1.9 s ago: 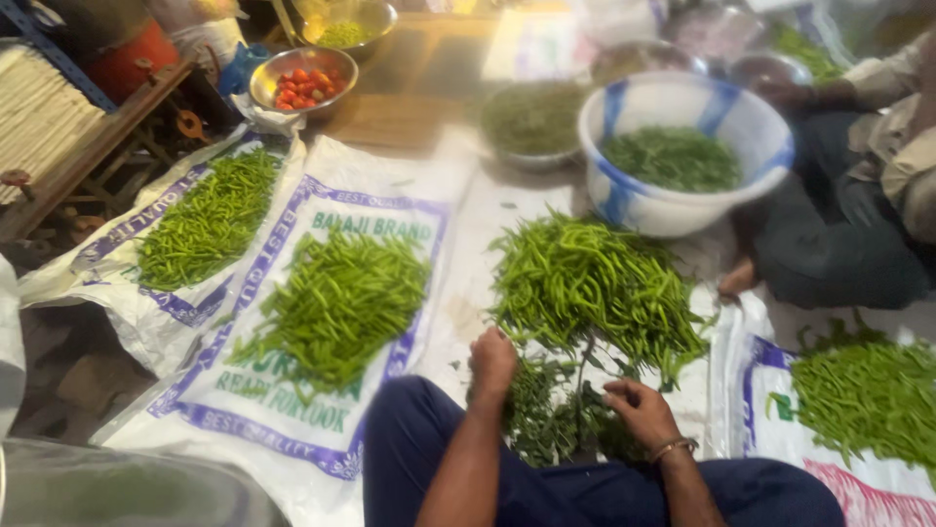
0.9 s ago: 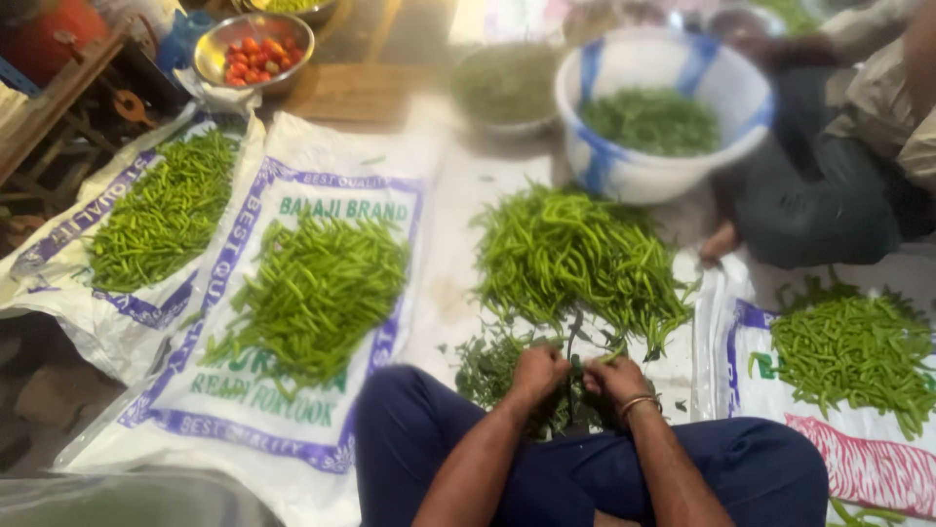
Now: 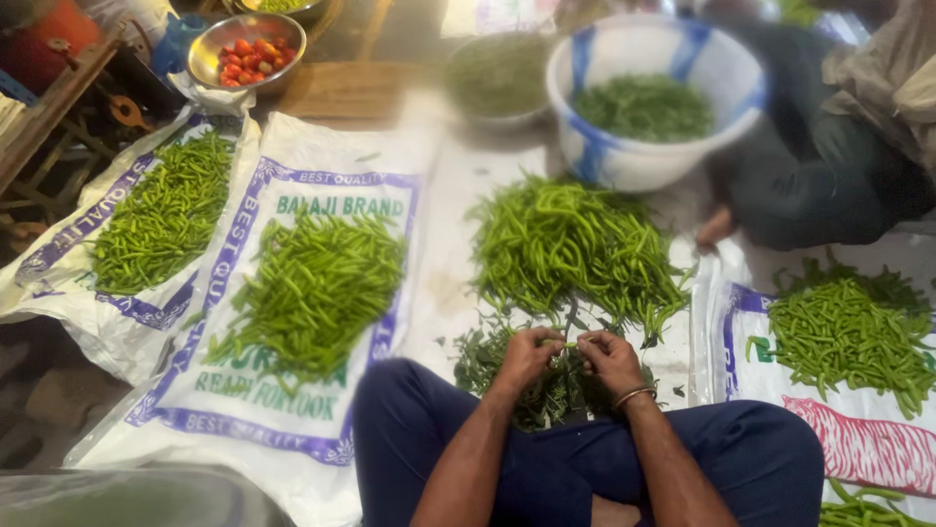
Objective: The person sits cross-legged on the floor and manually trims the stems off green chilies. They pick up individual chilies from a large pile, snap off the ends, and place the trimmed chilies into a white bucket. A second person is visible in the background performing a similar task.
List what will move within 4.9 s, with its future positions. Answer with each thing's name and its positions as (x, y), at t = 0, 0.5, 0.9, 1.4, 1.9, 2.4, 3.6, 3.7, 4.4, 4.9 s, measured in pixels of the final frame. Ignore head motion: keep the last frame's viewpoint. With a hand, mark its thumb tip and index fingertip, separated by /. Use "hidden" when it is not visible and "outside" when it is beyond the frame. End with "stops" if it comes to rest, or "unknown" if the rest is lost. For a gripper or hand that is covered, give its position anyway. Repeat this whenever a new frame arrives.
left hand: (561, 346)/(562, 340) (454, 294)/(454, 287) (516, 310)/(518, 307) (558, 328)/(561, 331) (535, 344)/(536, 345) (534, 328)/(536, 324) (504, 321)/(496, 323) (507, 316)/(500, 317) (537, 357)/(533, 357) (518, 322)/(515, 324)
right hand: (581, 343)/(578, 340) (700, 327)/(689, 325) (598, 334)/(595, 328) (571, 344)/(563, 339) (578, 353)/(579, 352) (587, 347)/(581, 329) (603, 332)/(595, 319) (588, 335)/(580, 327) (606, 361)/(594, 360) (598, 331)/(587, 325)

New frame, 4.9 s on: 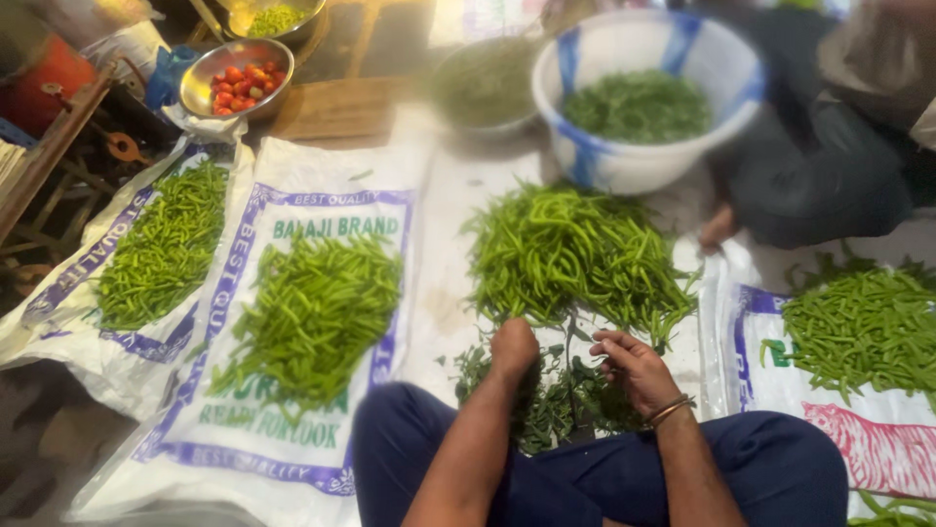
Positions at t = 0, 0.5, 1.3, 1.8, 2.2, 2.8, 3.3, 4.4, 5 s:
green chili: hidden hidden hidden hidden hidden hidden hidden (547, 355) (601, 349)
left hand: (529, 335)/(525, 337) (557, 359)/(557, 357) (480, 300)/(486, 311) (554, 360)/(559, 355) (557, 346)/(557, 341) (570, 374)/(574, 359) (560, 369)/(560, 358) (546, 369)/(532, 359) (556, 338)/(556, 336)
right hand: (609, 343)/(597, 337) (560, 378)/(567, 369) (584, 361)/(574, 352) (579, 371)/(574, 349) (596, 344)/(596, 346) (595, 359)/(591, 351) (580, 360)/(581, 360) (565, 376)/(567, 349) (601, 346)/(603, 346)

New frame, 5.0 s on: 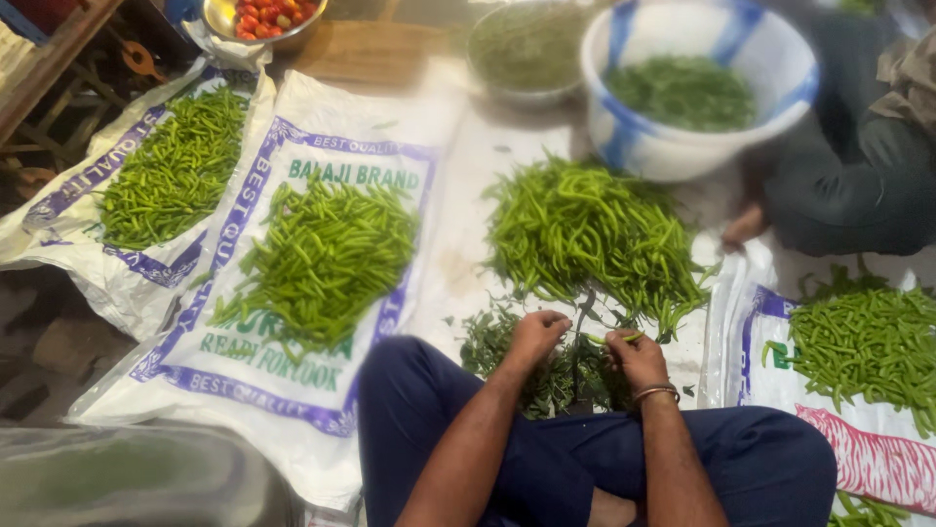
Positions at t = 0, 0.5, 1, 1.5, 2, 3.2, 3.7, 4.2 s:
heap of dark chili stems and leaves: (553, 363) (553, 363) (553, 363) (582, 371) (567, 372) (558, 358) (570, 358) (566, 377)
green chili: (608, 338) (606, 345) (586, 344) hidden hidden hidden hidden hidden
left hand: (566, 322)/(565, 320) (573, 355)/(570, 344) (572, 350)/(571, 345) (491, 289)/(493, 289) (538, 328)/(508, 324) (487, 315)/(456, 310) (515, 304)/(508, 294) (529, 346)/(520, 345)
right hand: (609, 335)/(610, 335) (605, 342)/(605, 342) (594, 354)/(592, 349) (702, 337)/(711, 338) (626, 356)/(639, 356) (632, 330)/(628, 322) (621, 338)/(619, 331) (601, 358)/(609, 344)

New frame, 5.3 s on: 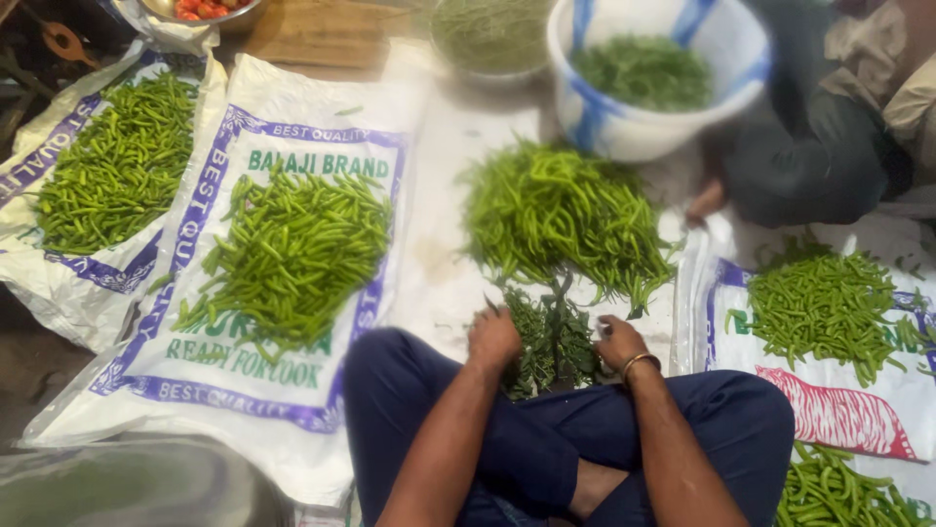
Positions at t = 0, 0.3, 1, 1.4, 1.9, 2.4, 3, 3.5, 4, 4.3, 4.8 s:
large pile of green chilies: (565, 218) (565, 218) (548, 197) (544, 198) (547, 194) (552, 195) (553, 193) (532, 182) (529, 201) (536, 200) (527, 194)
heap of dark chili stems and leaves: (551, 344) (551, 348) (522, 266) stops
left hand: (506, 329)/(499, 306) (508, 329)/(515, 319) (482, 224)/(470, 211) (492, 221)/(481, 207) (493, 223)/(482, 210) (473, 165)/(469, 165) (552, 145)/(538, 149) (548, 150)/(527, 123) (517, 236)/(525, 189) (488, 186)/(485, 163) (459, 190)/(451, 177)
right hand: (597, 341)/(600, 316) (605, 327)/(605, 315) (629, 161)/(639, 157) (599, 175)/(607, 170) (603, 164)/(610, 151) (601, 146)/(604, 152) (555, 139)/(556, 153) (555, 164)/(554, 145) (608, 245)/(597, 213) (569, 158)/(592, 152) (495, 167)/(495, 164)

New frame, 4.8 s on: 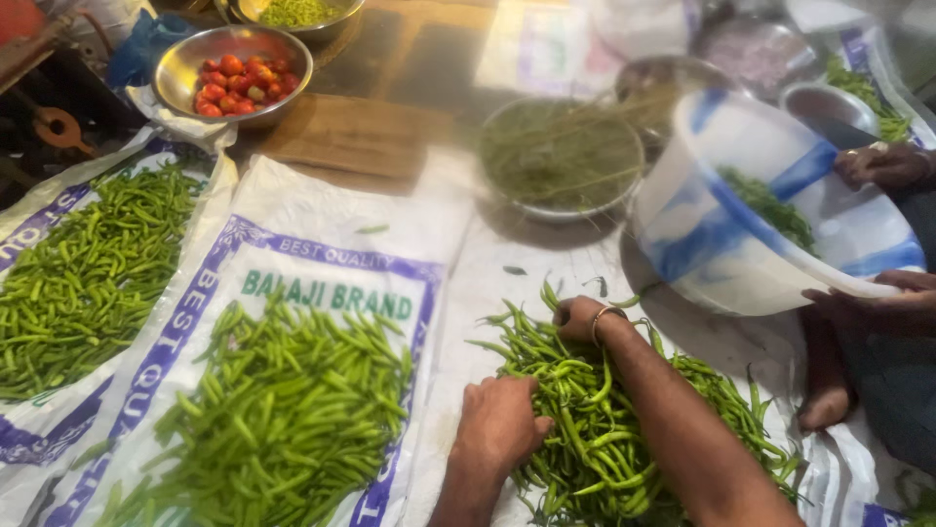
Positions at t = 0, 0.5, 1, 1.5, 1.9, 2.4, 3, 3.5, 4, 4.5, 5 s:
large pile of green chilies: (629, 425) (615, 434) (617, 439) (630, 452) (633, 450) (654, 439) (654, 443) (649, 459) (665, 505) outside (664, 478)
left hand: (548, 429)/(533, 398) (545, 432)/(523, 400) (553, 436)/(530, 405) (527, 405)/(512, 374) (519, 413)/(499, 390) (562, 432)/(543, 402) (575, 441)/(555, 401) (580, 455)/(567, 461) (597, 503)/(576, 501) outside outside
right hand: (559, 338)/(557, 331) (634, 309)/(621, 293) (605, 343)/(606, 337) (508, 376)/(511, 360) (671, 370)/(652, 340) (784, 440)/(784, 421) (784, 454)/(775, 436) (818, 502)/(835, 501) outside outside outside

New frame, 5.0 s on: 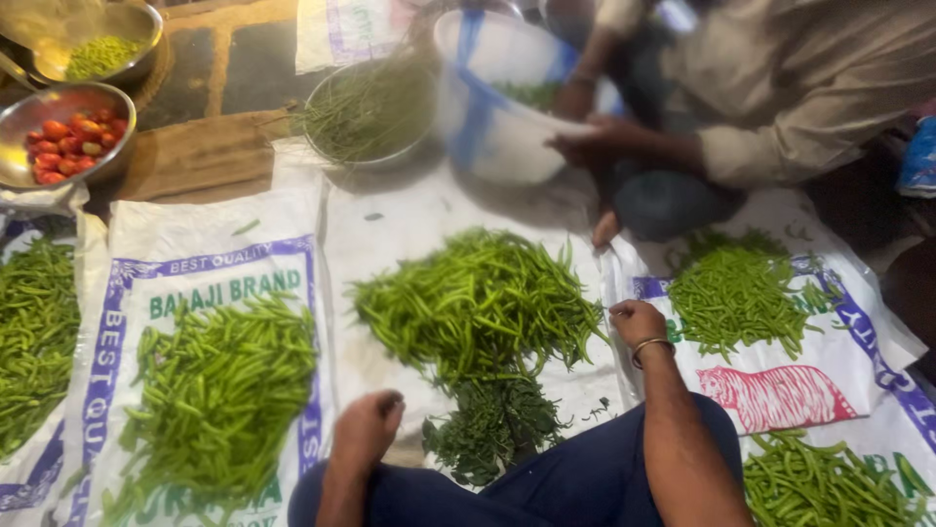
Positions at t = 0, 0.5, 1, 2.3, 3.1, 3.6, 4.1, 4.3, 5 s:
green chili: hidden hidden (560, 361) (490, 386) hidden hidden hidden hidden hidden
green chili: hidden hidden hidden hidden hidden (554, 300) (515, 372) (511, 378) (499, 390)
left hand: (401, 406)/(397, 398) (409, 400)/(405, 395) (441, 387)/(438, 383) (489, 396)/(476, 374) (351, 380)/(340, 380) (421, 364)/(425, 358) (475, 377)/(474, 374) (487, 385)/(486, 382) (495, 401)/(496, 385)
right hand: (612, 318)/(614, 312) (591, 341)/(599, 336) (581, 372)/(576, 363) (516, 387)/(512, 382) (604, 323)/(613, 315) (553, 306)/(555, 297) (528, 371)/(526, 370) (521, 376)/(521, 374) (514, 397)/(509, 375)

